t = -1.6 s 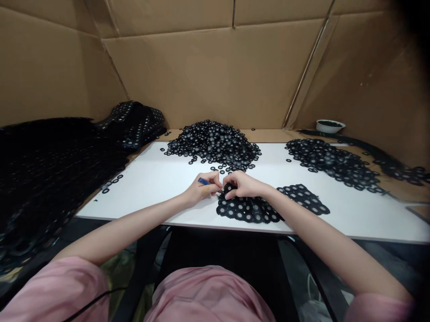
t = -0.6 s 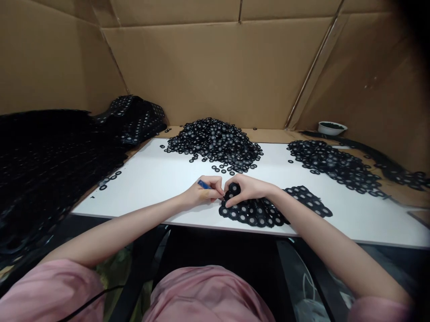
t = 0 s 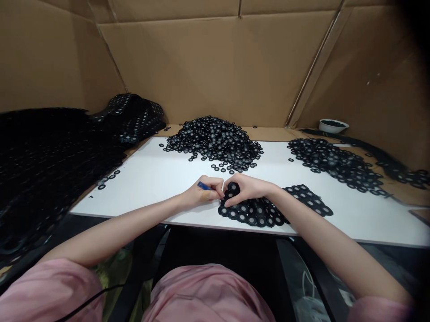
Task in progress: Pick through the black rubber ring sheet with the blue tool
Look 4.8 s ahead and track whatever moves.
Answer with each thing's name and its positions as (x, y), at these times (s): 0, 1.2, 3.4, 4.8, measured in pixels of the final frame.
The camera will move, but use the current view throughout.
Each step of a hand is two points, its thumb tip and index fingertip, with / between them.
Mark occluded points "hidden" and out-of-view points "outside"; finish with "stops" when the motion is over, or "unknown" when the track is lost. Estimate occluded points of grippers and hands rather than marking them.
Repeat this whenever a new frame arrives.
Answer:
blue pick tool: (204, 186) (205, 184) hidden (150, 162)
black rubber ring sheet: (265, 210) (265, 209) (258, 207) (226, 199)
right hand: (227, 208)/(225, 199) (228, 203)/(224, 187) (216, 184)/(210, 180) (256, 168)/(221, 179)

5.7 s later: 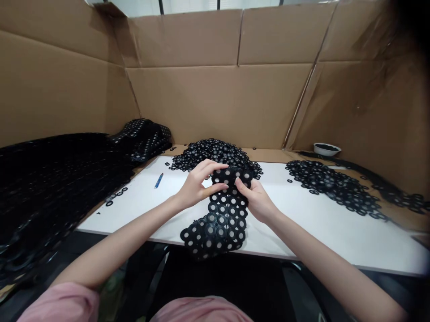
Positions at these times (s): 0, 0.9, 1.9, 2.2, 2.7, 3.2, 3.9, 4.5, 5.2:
left hand: (226, 187)/(227, 169) (228, 188)/(224, 186) (230, 187)/(226, 184) (231, 187)/(230, 183) (230, 188)/(228, 187) (229, 183)/(226, 182) (230, 187)/(226, 186) (231, 188)/(228, 187) (229, 189)/(227, 190)
right hand: (235, 179)/(229, 179) (230, 190)/(230, 180) (231, 187)/(231, 181) (231, 188)/(232, 182) (231, 188)/(232, 183) (231, 188)/(232, 178) (230, 189)/(229, 189) (232, 187)/(237, 193) (230, 190)/(234, 193)

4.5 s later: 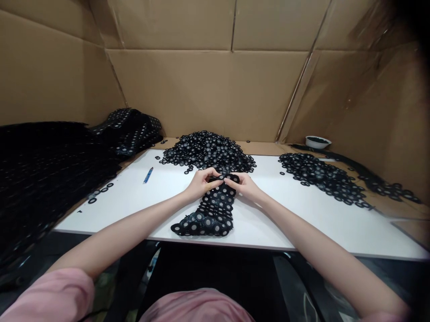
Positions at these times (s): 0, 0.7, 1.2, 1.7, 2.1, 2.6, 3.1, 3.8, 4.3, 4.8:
left hand: (224, 182)/(220, 181) (221, 183)/(220, 184) (222, 179)/(225, 176) (222, 178)/(221, 186) (222, 174)/(213, 185) (222, 180)/(223, 182) (222, 182)/(224, 184) (223, 182)/(225, 181) (221, 177)/(219, 181) (198, 158)/(198, 163)
right hand: (224, 181)/(230, 187) (223, 183)/(227, 187) (223, 184)/(229, 188) (222, 187)/(226, 189) (221, 189)/(226, 191) (222, 189)/(228, 191) (222, 189)/(226, 192) (222, 193)/(219, 188) (220, 193)/(224, 192) (218, 193)/(219, 188)

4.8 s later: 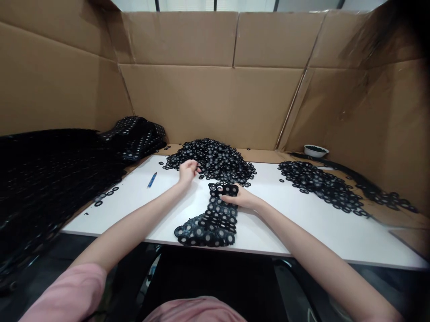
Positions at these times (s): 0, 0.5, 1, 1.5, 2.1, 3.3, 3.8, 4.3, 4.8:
left hand: (201, 164)/(201, 169) (206, 165)/(206, 159) (228, 192)/(232, 184) (226, 187)/(228, 187) (224, 177)/(218, 189) (228, 182)/(224, 190) (229, 188)/(228, 189) (205, 165)/(205, 170) (221, 176)/(223, 173)
right hand: (220, 198)/(221, 193) (222, 195)/(224, 192) (223, 196)/(226, 195) (221, 196)/(219, 191) (220, 194)/(218, 193) (218, 197)/(223, 202) (218, 198)/(229, 202) (219, 195)/(220, 201) (222, 191)/(220, 189)

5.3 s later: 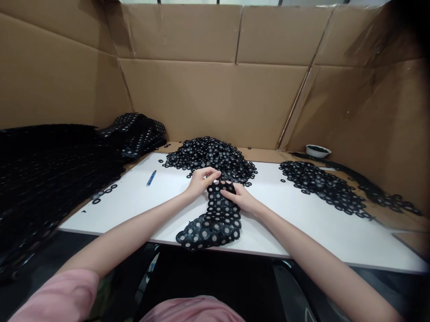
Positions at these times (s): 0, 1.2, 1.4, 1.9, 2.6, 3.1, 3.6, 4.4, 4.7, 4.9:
black rubber ring sheet: (219, 219) (219, 212) (218, 211) (218, 209) (216, 210) (217, 210) (218, 212) (217, 210) stops
left hand: (222, 174)/(220, 178) (226, 189)/(228, 175) (226, 189)/(225, 180) (224, 186)/(222, 178) stops
right hand: (220, 191)/(216, 189) (228, 184)/(226, 183) (226, 189)/(226, 187) (225, 187)/(232, 191) stops

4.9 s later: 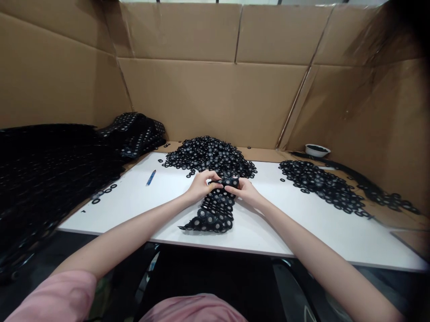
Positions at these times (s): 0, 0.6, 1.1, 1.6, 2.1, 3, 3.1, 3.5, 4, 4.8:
left hand: (223, 185)/(220, 183) (221, 185)/(219, 186) (223, 185)/(220, 182) (223, 185)/(222, 181) (222, 186)/(219, 185) (221, 182)/(216, 182) (219, 178)/(214, 180) (215, 170)/(211, 172) (205, 162)/(204, 162) (226, 185)/(232, 178)

